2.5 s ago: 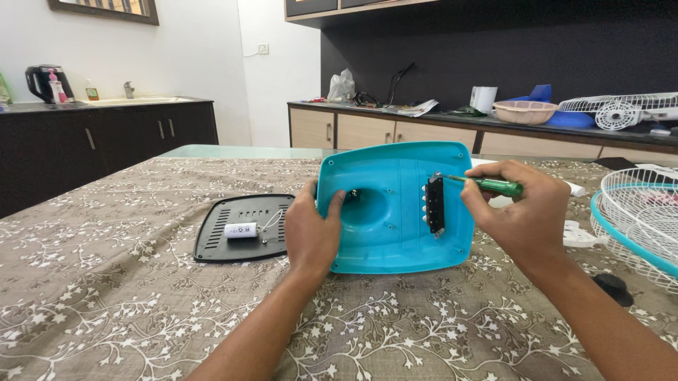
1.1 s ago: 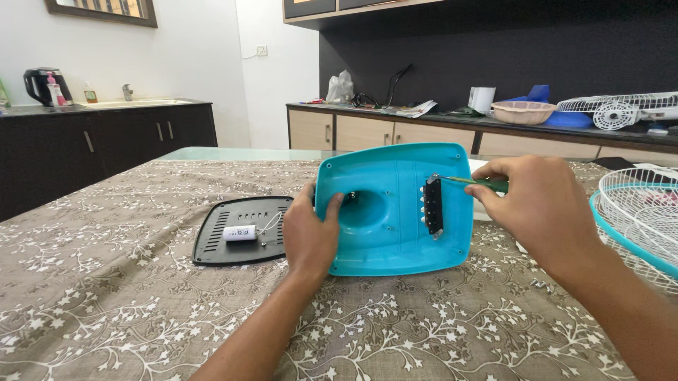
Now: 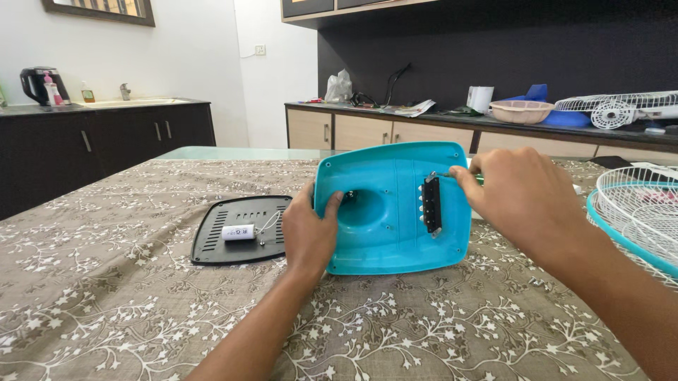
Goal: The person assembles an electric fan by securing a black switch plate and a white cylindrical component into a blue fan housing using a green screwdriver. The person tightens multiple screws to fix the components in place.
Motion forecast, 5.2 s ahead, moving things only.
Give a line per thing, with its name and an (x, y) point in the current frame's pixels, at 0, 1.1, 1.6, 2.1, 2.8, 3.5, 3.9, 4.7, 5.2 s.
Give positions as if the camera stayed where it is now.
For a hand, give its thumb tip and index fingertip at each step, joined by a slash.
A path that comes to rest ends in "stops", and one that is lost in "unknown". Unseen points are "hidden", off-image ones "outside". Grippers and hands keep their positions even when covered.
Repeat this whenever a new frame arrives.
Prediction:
right hand: (453, 177)/(473, 181) (449, 181)/(463, 182) (460, 189)/(464, 176) (454, 182)/(464, 176) (456, 189)/(475, 177) (453, 180)/(469, 180) (453, 182)/(468, 178) (455, 179)/(478, 180) (462, 193)/(475, 176)

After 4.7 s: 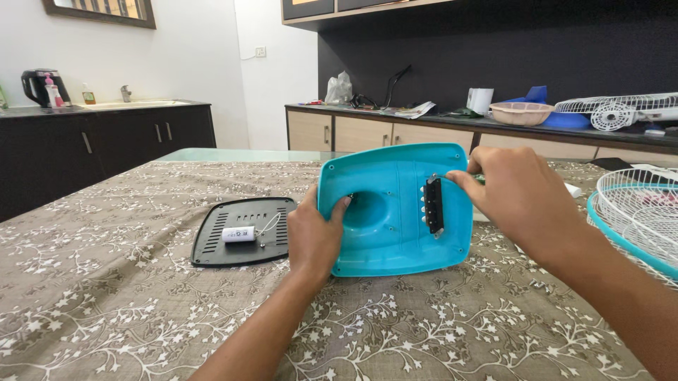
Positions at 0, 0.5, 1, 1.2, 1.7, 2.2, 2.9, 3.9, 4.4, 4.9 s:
green screwdriver: (476, 178) (475, 183) (472, 178) (469, 180) (466, 178) (462, 188) (482, 190) (452, 181) (455, 197) (463, 211)
left hand: (348, 198)/(333, 186) (349, 198)/(331, 187) (348, 199)/(331, 183) (348, 198)/(331, 182) (349, 199)/(337, 191) (347, 202)/(334, 188) (348, 202)/(333, 196) (345, 210)/(341, 191) (348, 214)/(340, 191) (276, 222)/(270, 226)
right hand: (455, 180)/(478, 180) (461, 193)/(474, 176) (447, 179)/(468, 179) (451, 184)/(468, 173) (450, 182)/(457, 179) (445, 185)/(461, 195) (466, 195)/(469, 182) (457, 181)/(469, 185) (456, 203)/(468, 208) (443, 221)/(455, 219)

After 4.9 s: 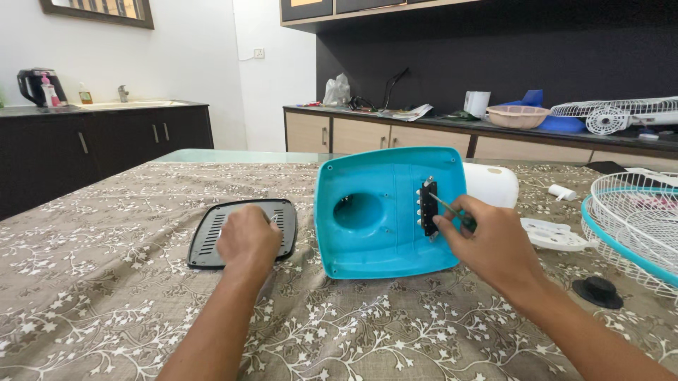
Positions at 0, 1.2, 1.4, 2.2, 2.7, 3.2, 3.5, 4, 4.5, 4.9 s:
green screwdriver: (458, 214) (458, 242) (456, 246) (467, 228) (459, 245) (495, 212) (554, 203) (575, 199) (466, 242) (469, 238)
small metal screw: hidden (387, 206) (415, 229) (433, 230) (436, 264) (454, 206) (509, 191) (468, 218) (428, 244) (433, 244)
left hand: (274, 223)/(268, 228) (384, 208)/(377, 200) (413, 228)/(404, 218) (370, 196)/(356, 200) (341, 195)/(312, 189) (344, 209)/(328, 209) (344, 212)/(329, 208) (346, 215)/(330, 210) (349, 217)/(333, 210) (338, 214)/(330, 206)
right hand: (438, 223)/(450, 222) (421, 237)/(426, 225) (416, 241)/(416, 217) (433, 235)/(442, 228) (436, 266)/(445, 261) (456, 208)/(458, 207) (513, 191)/(519, 192) (535, 188)/(540, 190) (430, 251)/(437, 246) (435, 248)/(443, 243)

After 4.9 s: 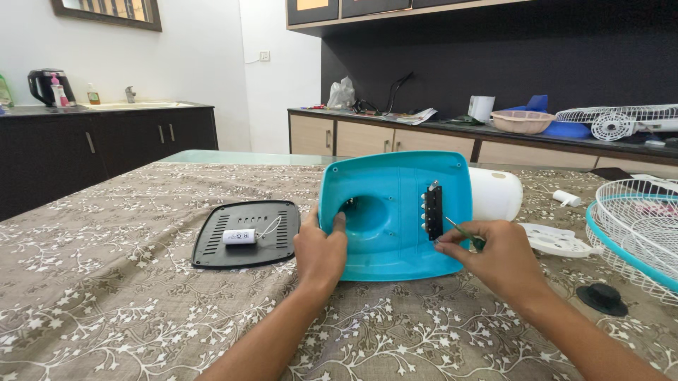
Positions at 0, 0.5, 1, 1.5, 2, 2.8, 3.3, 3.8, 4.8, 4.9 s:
green screwdriver: (471, 238) (471, 238) (463, 238) (453, 241) (450, 244) (473, 248) (479, 258) (479, 255) (468, 252) (465, 254)
right hand: (438, 248)/(446, 243) (441, 250)/(445, 245) (438, 246)/(443, 243) (436, 246)/(444, 244) (434, 245)/(441, 245) (456, 258)/(470, 241) (467, 264)/(473, 249) (464, 258)/(469, 246) (454, 256)/(459, 258) (453, 254)/(465, 263)

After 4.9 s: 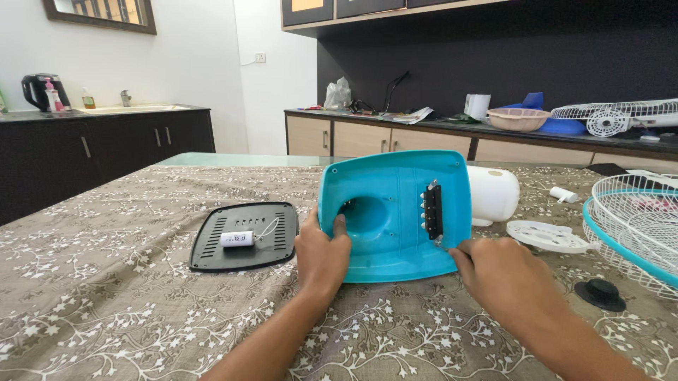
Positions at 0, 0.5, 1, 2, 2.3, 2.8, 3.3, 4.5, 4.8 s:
green screwdriver: (464, 253) (480, 259) (476, 266) (477, 263) (477, 283) (465, 241) (462, 248) (481, 242) (482, 255)
right hand: (452, 253)/(464, 263) (462, 261)/(471, 253) (460, 268)/(465, 260) (463, 268)/(470, 260) (482, 298)/(470, 276) (437, 258)/(439, 234) (436, 250)/(440, 243) (458, 256)/(475, 240) (481, 266)/(476, 249)

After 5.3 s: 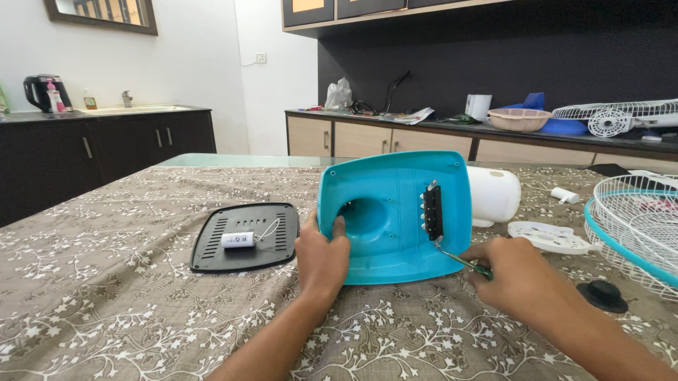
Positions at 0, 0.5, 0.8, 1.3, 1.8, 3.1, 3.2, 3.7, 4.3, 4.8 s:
green screwdriver: (475, 267) (474, 266) (475, 266) (476, 262) (462, 249) (481, 256) (480, 256) (480, 254) (473, 254) (473, 252)
right hand: (467, 278)/(459, 256) (467, 277)/(463, 257) (463, 277)/(463, 257) (464, 273)/(468, 251) (459, 250)/(472, 260) (454, 256)/(467, 255) (453, 257)/(466, 255) (455, 256)/(470, 254) (451, 258)/(461, 249) (447, 254)/(466, 255)

